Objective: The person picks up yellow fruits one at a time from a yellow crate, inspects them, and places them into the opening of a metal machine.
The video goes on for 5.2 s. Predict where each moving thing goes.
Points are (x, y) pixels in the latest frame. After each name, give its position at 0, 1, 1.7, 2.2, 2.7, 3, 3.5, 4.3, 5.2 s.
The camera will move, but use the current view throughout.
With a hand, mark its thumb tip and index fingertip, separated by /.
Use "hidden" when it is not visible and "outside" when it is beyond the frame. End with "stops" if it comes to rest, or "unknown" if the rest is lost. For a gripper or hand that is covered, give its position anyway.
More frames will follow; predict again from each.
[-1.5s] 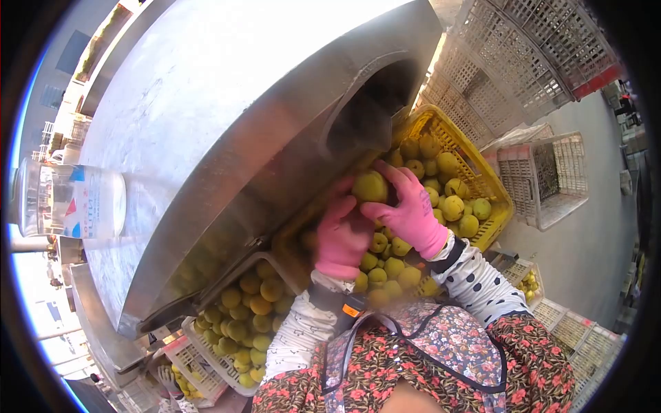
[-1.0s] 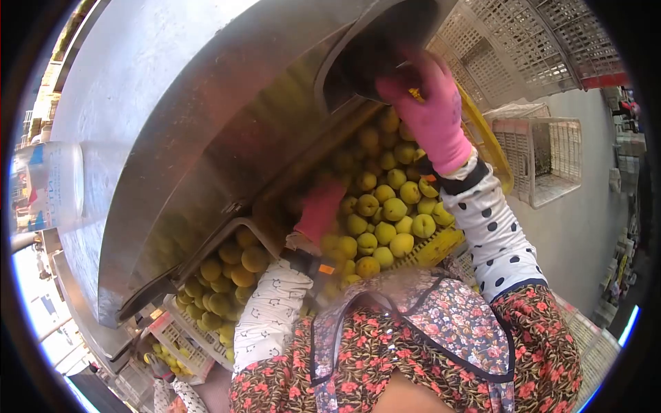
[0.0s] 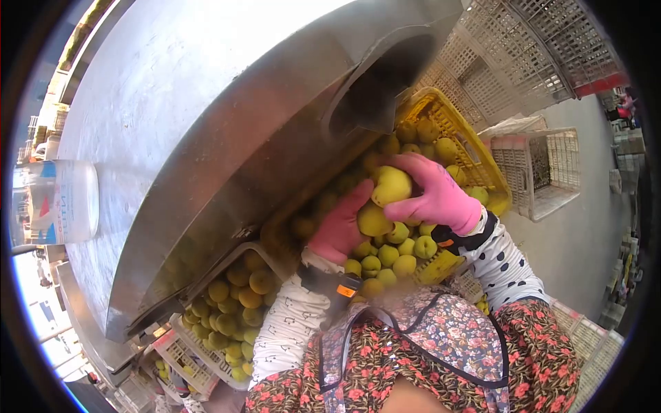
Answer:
yellow fruit: (374, 219) (378, 112) hidden hidden hidden hidden hidden hidden hidden
yellow fruit: hidden hidden (387, 218) (401, 129) hidden hidden hidden hidden hidden
yellow fruit: hidden hidden hidden hidden hidden hidden (354, 219) (356, 187) hidden
yellow fruit: hidden hidden hidden hidden hidden hidden (337, 244) hidden (351, 190)
left hand: (386, 200)/(386, 174) (324, 193)/(332, 186) (339, 265)/(335, 243) (345, 259)/(331, 246) (344, 268)/(328, 255) (343, 272)/(327, 259) (342, 218)/(355, 225) (364, 201)/(351, 182) (365, 194)/(353, 177)
right hand: (388, 215)/(383, 163) (368, 126)/(387, 91) (397, 251)/(394, 227) (395, 154)/(401, 102) (389, 109)/(394, 94) (426, 214)/(421, 199) (427, 215)/(417, 196) (351, 108)/(361, 77) (361, 123)/(383, 77)

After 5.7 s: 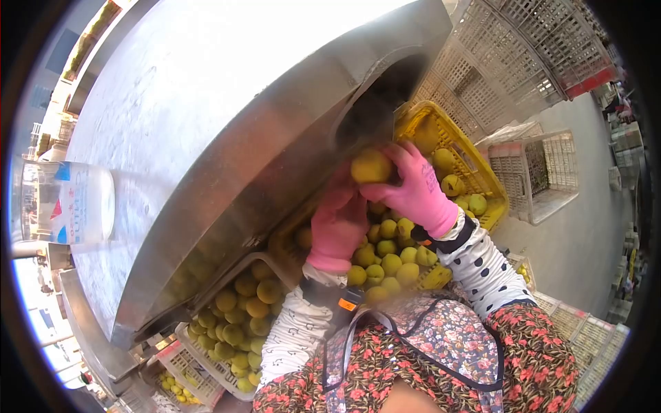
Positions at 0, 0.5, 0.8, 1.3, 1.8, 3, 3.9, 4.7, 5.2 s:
yellow fruit: hidden hidden (388, 228) (391, 191) (382, 124) hidden hidden hidden hidden
yellow fruit: hidden hidden hidden hidden hidden (373, 205) (355, 201) hidden hidden
yellow fruit: hidden hidden hidden hidden hidden (374, 235) (364, 237) (362, 190) (373, 119)
left hand: (348, 190)/(359, 160) (370, 265)/(361, 251) (388, 240)/(380, 240) (375, 203)/(380, 175) (386, 216)/(375, 205) (359, 202)/(387, 209) (326, 195)/(380, 210) (371, 199)/(363, 179) (355, 223)/(352, 209)
right hand: (369, 192)/(376, 144) (383, 183)/(385, 159) (408, 239)/(396, 219) (391, 215)/(390, 160) (375, 141)/(388, 104) (422, 205)/(420, 183) (357, 112)/(381, 75) (366, 205)/(365, 158) (368, 129)/(381, 100)

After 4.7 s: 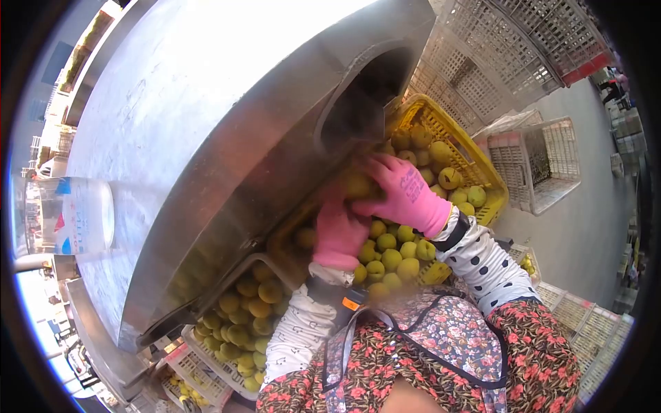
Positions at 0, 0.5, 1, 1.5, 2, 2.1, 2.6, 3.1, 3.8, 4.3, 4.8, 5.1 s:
yellow fruit: (357, 186) (365, 115) hidden hidden hidden hidden hidden hidden hidden hidden hidden hidden
yellow-green fruit: hidden hidden hidden hidden hidden hidden (425, 234) (378, 127) hidden hidden hidden hidden
yellow fruit: hidden hidden hidden hidden (410, 265) (411, 265) (411, 267) (406, 249) (341, 197) (342, 191) hidden hidden
yellow-green fruit: hidden hidden hidden hidden hidden hidden hidden hidden (377, 193) (375, 123) hidden hidden
left hand: (367, 195)/(359, 175) (354, 219)/(350, 205) (371, 278)/(362, 260) (366, 196)/(397, 196) (415, 274)/(406, 249) (415, 278)/(407, 251) (415, 282)/(406, 256) (411, 253)/(411, 248) (330, 199)/(359, 179) (319, 190)/(363, 186) (380, 268)/(366, 252) (363, 291)/(361, 269)
right hand: (362, 201)/(359, 154) (361, 125)/(373, 95) (424, 261)/(422, 244) (383, 236)/(381, 190) (329, 107)/(342, 74) (333, 100)/(349, 69) (430, 249)/(429, 234) (380, 132)/(384, 104) (374, 211)/(381, 166) (353, 146)/(367, 91) (335, 97)/(350, 76) (427, 139)/(436, 126)

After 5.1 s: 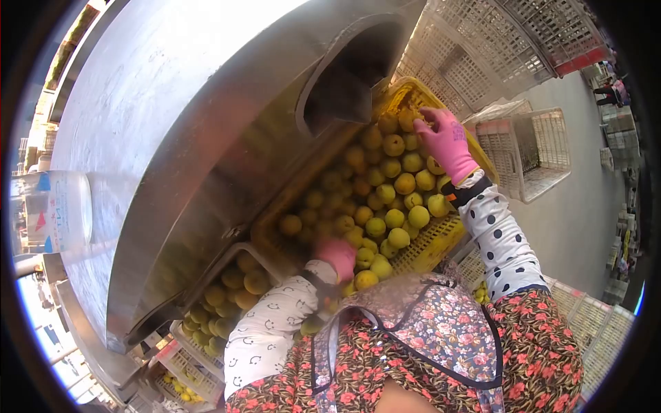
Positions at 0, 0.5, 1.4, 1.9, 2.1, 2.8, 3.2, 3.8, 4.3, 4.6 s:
yellow fruit: hidden hidden hidden (403, 135) (378, 110) hidden hidden hidden hidden hidden
yellow fruit: hidden hidden hidden hidden hidden (408, 121) (403, 121) (345, 99) hidden hidden
yellow fruit: hidden hidden hidden hidden hidden (363, 256) (379, 268) (380, 256) (321, 179) (317, 178)
yellow fruit: hidden hidden hidden hidden hidden (345, 276) (354, 285) (353, 273) (336, 217) (333, 217)
yellow fruit: hidden hidden hidden hidden hidden hidden hidden hidden (357, 180) (381, 165)
left hand: (349, 279)/(347, 257) (349, 283)/(348, 255) (345, 278)/(342, 256) (338, 279)/(339, 258) (339, 279)/(340, 258) (371, 254)/(366, 255) (377, 265)/(376, 274) (373, 247)/(385, 256) (317, 195)/(341, 175) (275, 182)/(334, 167)
right hand: (415, 122)/(424, 109) (392, 154)/(393, 131) (419, 131)/(419, 113) (402, 145)/(402, 113) (367, 129)/(381, 89) (404, 133)/(418, 111) (399, 129)/(409, 109) (339, 111)/(352, 80) (360, 201)/(356, 148) (395, 162)/(372, 138)

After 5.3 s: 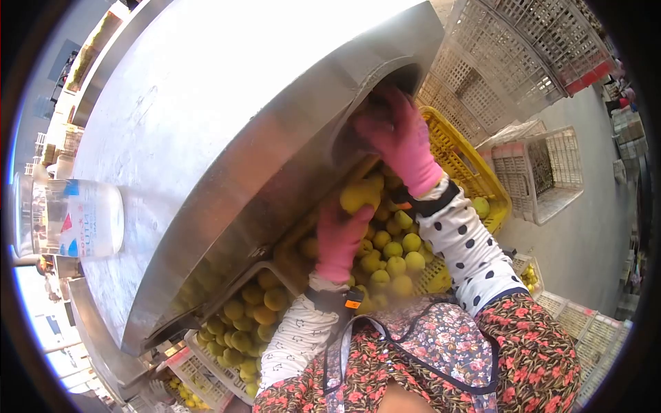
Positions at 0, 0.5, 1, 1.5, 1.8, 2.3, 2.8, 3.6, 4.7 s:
yellow fruit: (356, 200) (361, 211) (378, 192) hidden hidden hidden hidden hidden hidden
yellow fruit: hidden hidden hidden hidden hidden (404, 169) (385, 121) hidden hidden
orange-yellow fruit: hidden hidden hidden hidden (403, 287) (399, 255) (336, 213) (350, 199) hidden
left hand: (370, 207)/(354, 188) (363, 211)/(358, 195) (354, 195)/(369, 173) (406, 274)/(400, 253) (400, 301)/(407, 274) (403, 257)/(403, 251) (314, 216)/(348, 198) (321, 202)/(353, 186) (376, 269)/(370, 250)
right hand: (356, 125)/(368, 95) (350, 112)/(363, 78) (377, 213)/(377, 160) (348, 124)/(358, 95) (395, 200)/(396, 184) (397, 187)/(410, 147) (366, 131)/(387, 95) (349, 130)/(366, 103) (401, 147)/(404, 132)

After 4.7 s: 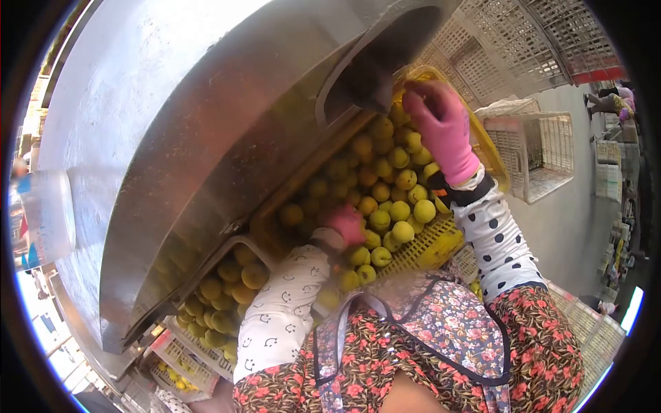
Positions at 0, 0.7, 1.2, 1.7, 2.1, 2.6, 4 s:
yellow-green fruit: hidden (407, 144) (370, 91) hidden hidden hidden hidden
yellow-green fruit: hidden hidden hidden hidden (364, 197) (356, 165) (384, 160)
yellow fruit: hidden hidden hidden hidden (354, 234) (362, 215) (374, 221)
left hand: (363, 237)/(356, 216) (374, 242)/(367, 214) (386, 234)/(386, 204) (383, 237)/(381, 209) (356, 189)/(371, 203) (327, 158)/(368, 152) (345, 146)/(398, 167)
right hand: (406, 104)/(409, 88) (409, 156)/(407, 121) (361, 103)/(371, 54) (408, 151)/(411, 127) (412, 140)/(419, 120) (396, 189)/(402, 135) (381, 190)/(374, 124)

